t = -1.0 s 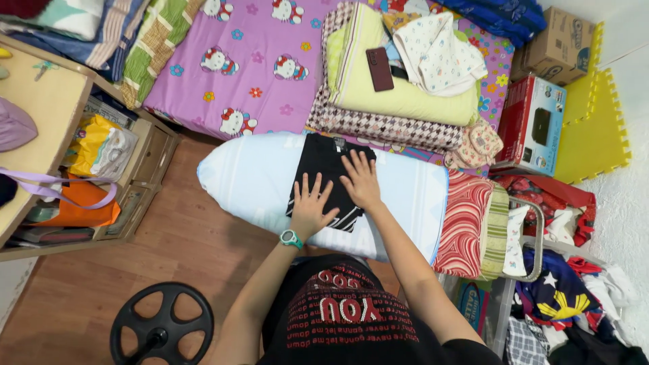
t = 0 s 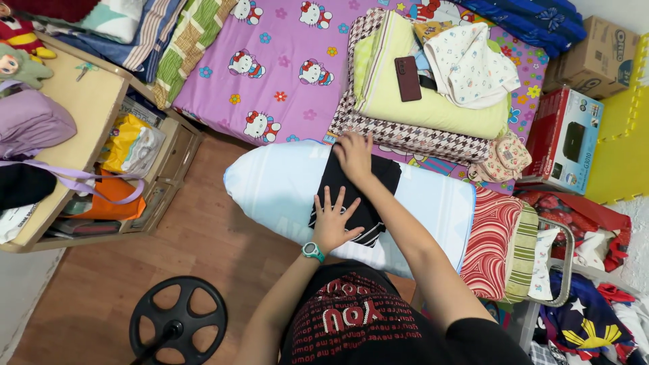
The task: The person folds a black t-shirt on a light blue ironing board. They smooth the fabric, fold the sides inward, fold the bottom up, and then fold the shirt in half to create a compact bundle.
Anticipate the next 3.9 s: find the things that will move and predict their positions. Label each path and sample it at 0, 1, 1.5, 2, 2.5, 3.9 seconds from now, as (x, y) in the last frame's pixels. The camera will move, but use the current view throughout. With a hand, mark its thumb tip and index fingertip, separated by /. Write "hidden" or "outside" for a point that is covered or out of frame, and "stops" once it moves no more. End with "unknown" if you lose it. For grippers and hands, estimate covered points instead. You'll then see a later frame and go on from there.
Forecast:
black t-shirt: (355, 195) (350, 193) (354, 196) (351, 198) (351, 201) (288, 181)
left hand: (361, 229)/(359, 199) (374, 253)/(384, 233) (350, 217)/(353, 195) (319, 209)/(309, 207) (320, 220)/(306, 209) (258, 183)/(247, 177)
right hand: (336, 149)/(339, 140) (390, 164)/(397, 164) (356, 221)/(364, 200) (375, 231)/(380, 238) (375, 238)/(382, 238) (308, 197)/(311, 180)

